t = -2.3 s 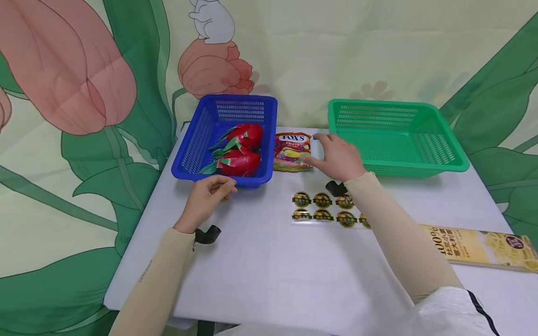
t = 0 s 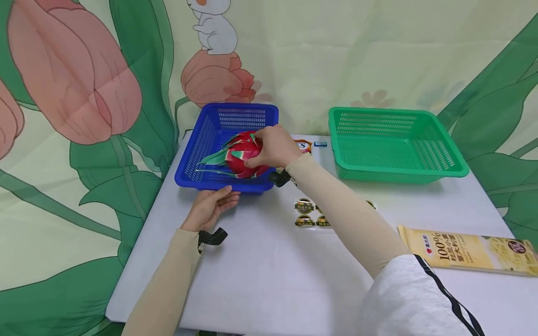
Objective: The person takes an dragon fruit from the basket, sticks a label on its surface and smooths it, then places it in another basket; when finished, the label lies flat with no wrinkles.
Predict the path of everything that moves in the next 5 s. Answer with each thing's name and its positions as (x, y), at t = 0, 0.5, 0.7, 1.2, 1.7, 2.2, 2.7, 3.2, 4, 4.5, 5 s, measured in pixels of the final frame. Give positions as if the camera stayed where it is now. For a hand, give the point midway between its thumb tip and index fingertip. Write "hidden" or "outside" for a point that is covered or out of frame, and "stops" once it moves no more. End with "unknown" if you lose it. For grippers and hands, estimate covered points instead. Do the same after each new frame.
red dragon fruit: (246, 157) (279, 169) (299, 185) (328, 241) (327, 248) stops
left hand: (234, 189) (233, 188) (233, 188) (233, 187) (233, 187) (253, 195) (299, 201) (314, 203) (311, 208) (312, 207) (310, 211)
right hand: (250, 154) (288, 167) (308, 184) (340, 237) (337, 248) (337, 250) (362, 221) (336, 205) (328, 202) stops

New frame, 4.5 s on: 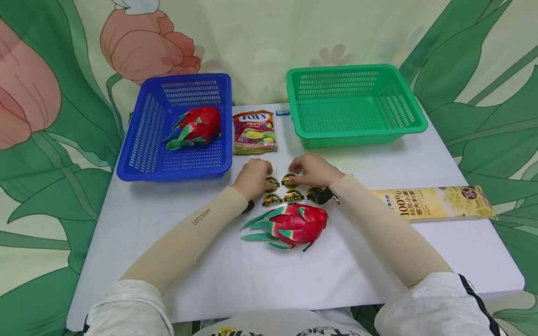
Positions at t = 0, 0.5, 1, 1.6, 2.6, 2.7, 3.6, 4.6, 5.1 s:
round gold and black label: (290, 180) (290, 181) (290, 178) (290, 176) (304, 172) (305, 175) (317, 232) stops
round gold and black label: (272, 183) (272, 183) (270, 181) (270, 176) stops
left hand: (277, 182) (276, 187) (275, 184) (276, 176) (275, 166) (279, 165) (310, 235) (306, 229) (308, 236)
right hand: (293, 177) (293, 178) (293, 177) (296, 170) (309, 164) (310, 167) (328, 229) (327, 224) (329, 231)

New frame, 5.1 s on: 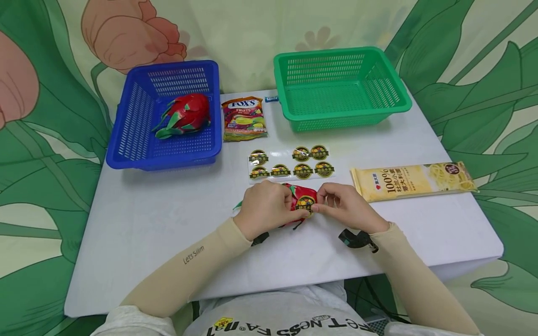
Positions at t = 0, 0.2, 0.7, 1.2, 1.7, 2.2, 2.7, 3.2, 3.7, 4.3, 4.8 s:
red dragon fruit: (291, 203) (291, 203) (291, 203) (291, 203) (291, 203) (291, 203) (291, 203) (285, 202) (280, 203) (296, 191) (346, 113)
round gold and black label: (305, 205) (306, 205) (305, 203) (304, 204) (303, 206) (302, 204) (305, 204) (302, 206) (298, 207) (323, 188) (376, 106)
left hand: (299, 214) (298, 215) (293, 209) (297, 211) (294, 205) (295, 213) (295, 214) (284, 161) (284, 107) (291, 107) (293, 109)
right hand: (319, 208) (319, 210) (319, 206) (319, 206) (318, 204) (318, 210) (320, 212) (293, 203) (283, 203) (306, 186) (361, 106)

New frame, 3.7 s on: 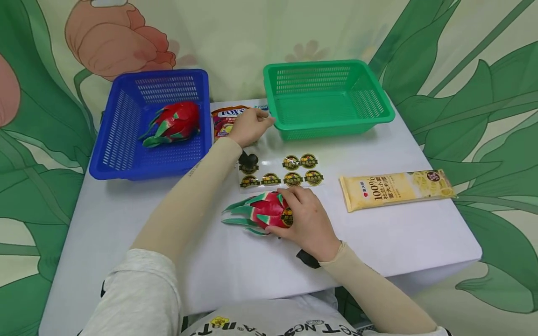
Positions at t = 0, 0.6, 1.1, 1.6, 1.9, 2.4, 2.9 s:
red dragon fruit: (271, 212) (287, 199) (334, 123) (328, 92) (318, 93) stops
round gold and black label: (288, 217) (313, 197) (362, 118) hidden hidden hidden hidden
right hand: (274, 213) (297, 195) (348, 117) (334, 80) (325, 86) (324, 85) (330, 78)

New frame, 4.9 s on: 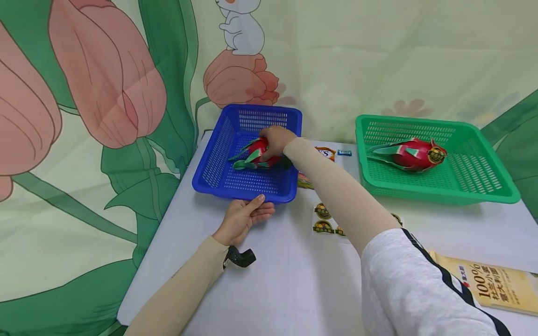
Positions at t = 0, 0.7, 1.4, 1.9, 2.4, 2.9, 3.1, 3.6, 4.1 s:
red dragon fruit: (262, 153) (265, 150) (294, 152) (330, 193) (347, 234) (352, 257) (352, 260) (349, 262) (355, 263)
left hand: (269, 199) (269, 199) (269, 198) (269, 198) (268, 198) (269, 198) (269, 198) (269, 198) (299, 212)
right hand: (261, 148) (265, 146) (295, 145) (336, 188) (352, 232) (361, 259) (362, 261) (355, 265) (361, 259)

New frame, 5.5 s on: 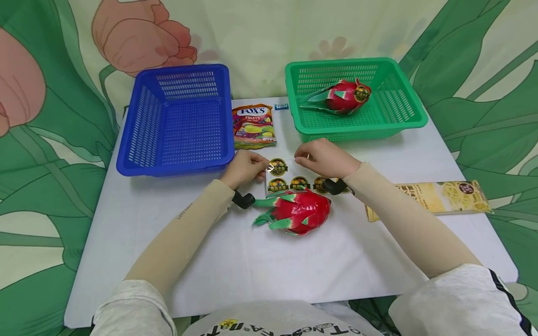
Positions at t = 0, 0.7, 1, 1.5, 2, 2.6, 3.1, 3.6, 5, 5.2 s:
round gold and black label: (277, 167) (280, 167) (280, 167) (287, 165) (308, 183) (319, 198) (320, 204) stops
left hand: (271, 165) (274, 163) (274, 164) (269, 163) (290, 167) (311, 197) (309, 201) (305, 201) (313, 209) (313, 208)
right hand: (299, 161) (286, 160) (286, 162) (294, 158) (316, 174) (327, 186) (330, 206) (331, 209) (332, 215) (333, 214)

